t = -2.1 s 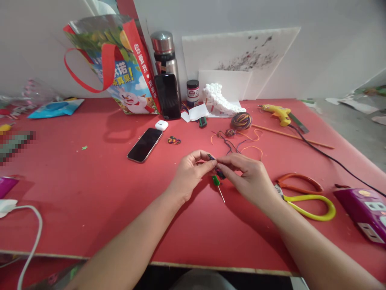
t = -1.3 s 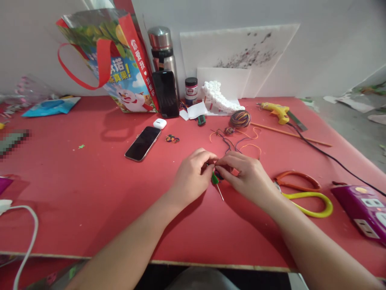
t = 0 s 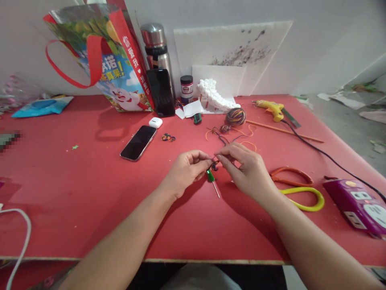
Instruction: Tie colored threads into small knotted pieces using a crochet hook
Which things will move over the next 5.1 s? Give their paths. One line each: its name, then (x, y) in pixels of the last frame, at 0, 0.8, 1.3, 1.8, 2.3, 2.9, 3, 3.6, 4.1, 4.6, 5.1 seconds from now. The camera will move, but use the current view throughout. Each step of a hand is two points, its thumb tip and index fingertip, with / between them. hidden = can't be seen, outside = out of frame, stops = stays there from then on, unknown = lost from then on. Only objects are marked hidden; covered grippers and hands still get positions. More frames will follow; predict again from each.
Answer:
left hand: (217, 161)/(212, 164) (213, 166)/(202, 169) (215, 161)/(209, 165) (215, 161)/(209, 166) (217, 164)/(212, 165) (221, 167)/(212, 167) (222, 167)/(212, 167) (218, 163)/(211, 168) (217, 163)/(207, 168) (221, 162)/(207, 168) (219, 162)/(211, 161)
right hand: (219, 156)/(216, 161) (215, 162)/(213, 168) (216, 153)/(214, 153) (217, 159)/(219, 153) (218, 159)/(219, 153) (218, 163)/(220, 155) (218, 164)/(221, 156) (215, 164)/(211, 156) (215, 159)/(215, 162) stops

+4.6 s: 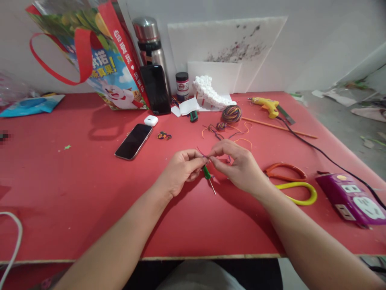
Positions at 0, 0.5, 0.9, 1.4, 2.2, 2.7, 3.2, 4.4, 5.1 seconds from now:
small multicolored knotted thread piece: (207, 159) (209, 162) (208, 168) (206, 172) (207, 172) (208, 169) (206, 174) (209, 156) (209, 163)
left hand: (216, 159)/(202, 166) (214, 159)/(207, 159) (209, 161)/(205, 162) (208, 165)/(205, 165) (209, 164)/(206, 166) (212, 160)/(208, 162) (208, 167)/(205, 169) (202, 154)/(203, 145) (194, 147)/(195, 137)
right hand: (212, 158)/(212, 161) (211, 159)/(211, 162) (211, 161)/(211, 163) (209, 162)/(210, 164) (209, 163)/(211, 165) (210, 159)/(212, 162) (207, 163)/(210, 166) (211, 157)/(216, 157) (207, 169)/(211, 166)

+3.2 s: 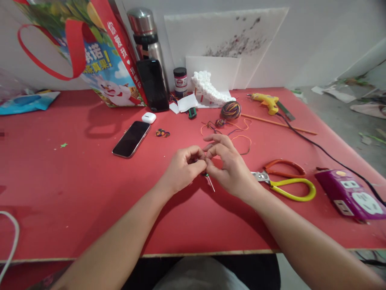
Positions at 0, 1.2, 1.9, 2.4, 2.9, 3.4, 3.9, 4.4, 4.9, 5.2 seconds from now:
small multicolored knotted thread piece: (204, 172) (208, 153) (207, 160) (207, 157) (201, 155) (204, 156) (200, 151) (203, 154) stops
left hand: (206, 164)/(204, 166) (201, 151)/(202, 142) (192, 144)/(194, 134) (201, 153)/(203, 148) (202, 146)/(199, 147) (204, 147)/(199, 148) (200, 148)/(195, 146) (205, 148)/(200, 152) (199, 143)/(198, 148) (198, 143)/(197, 147)
right hand: (205, 161)/(208, 164) (209, 154)/(214, 154) (205, 166)/(210, 164) (209, 161)/(212, 158) (210, 160)/(208, 152) (207, 153)/(207, 156) (211, 152)/(208, 149) (206, 153)/(202, 158) (212, 147)/(210, 151) (212, 147)/(212, 147)

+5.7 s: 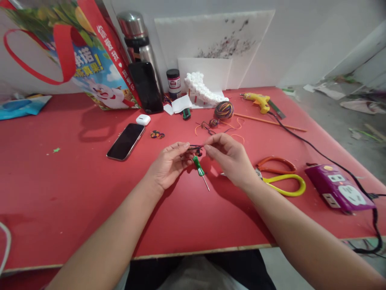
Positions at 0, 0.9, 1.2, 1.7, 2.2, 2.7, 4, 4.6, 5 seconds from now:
small multicolored knotted thread piece: (198, 151) (202, 157) (203, 158) (200, 160) (199, 155) (204, 156) (205, 151) (197, 154) (198, 164)
left hand: (193, 144)/(189, 148) (204, 154)/(198, 158) (205, 155)/(198, 159) (202, 148)/(195, 155) (202, 148)/(191, 153) (202, 148)/(193, 152) (193, 143)/(190, 141) (193, 151)/(194, 151) (193, 148)/(188, 149)
right hand: (204, 147)/(206, 147) (204, 155)/(201, 152) (200, 156)/(199, 155) (204, 146)/(212, 153) (208, 142)/(212, 146) (205, 145)/(210, 147) (205, 152)/(207, 151) (200, 157)/(200, 154) (192, 160)/(193, 155)

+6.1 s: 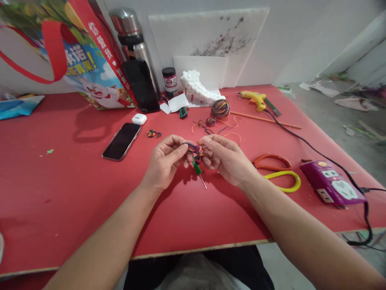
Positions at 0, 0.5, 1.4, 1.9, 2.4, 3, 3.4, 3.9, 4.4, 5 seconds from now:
small multicolored knotted thread piece: (196, 153) (192, 151) (196, 151) (197, 151) (194, 152) (195, 151) (194, 160) (193, 158) (192, 157) (203, 147)
left hand: (193, 146)/(184, 146) (194, 146)/(186, 148) (193, 146)/(186, 146) (193, 145)/(185, 146) (197, 147)/(188, 149) (199, 149)/(192, 149) (190, 145)/(184, 148) (186, 142)/(180, 144) (179, 139)/(173, 137) (192, 146)/(191, 142)
right hand: (201, 139)/(203, 147) (191, 155)/(191, 152) (206, 138)/(210, 139) (201, 151)/(198, 146) (198, 153)/(193, 154) (189, 158)/(188, 157) (189, 157)/(193, 165) (191, 161)/(195, 157) (191, 162)/(194, 157) (203, 150)/(198, 147)

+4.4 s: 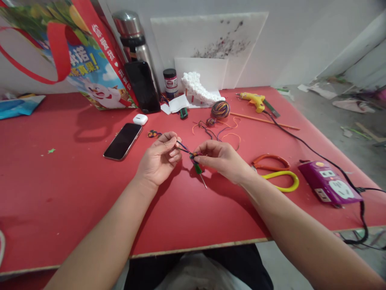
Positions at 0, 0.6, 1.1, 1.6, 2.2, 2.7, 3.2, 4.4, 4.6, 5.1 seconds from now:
small multicolored knotted thread piece: (193, 156) (204, 147) (202, 150) (199, 150) (176, 149) (190, 155) (183, 142) stops
scissors with yellow and red handles: (255, 172) (255, 172) (255, 172) (255, 172) (255, 172) (255, 173) (257, 176) (222, 173) (226, 174) (223, 178)
left hand: (180, 139)/(174, 137) (193, 146)/(192, 142) (196, 146)/(193, 144) (192, 141)/(192, 144) (179, 144)/(179, 147) (190, 146)/(183, 149) (182, 136)/(176, 140) (185, 145)/(179, 149) stops
right hand: (191, 161)/(195, 157) (204, 150)/(198, 146) (200, 155)/(197, 151) (200, 155)/(195, 151) (237, 139)/(232, 140) (276, 181)/(256, 169) (265, 184)/(255, 172) (236, 170)/(215, 190) (241, 171)/(219, 193) (237, 175)/(216, 196)

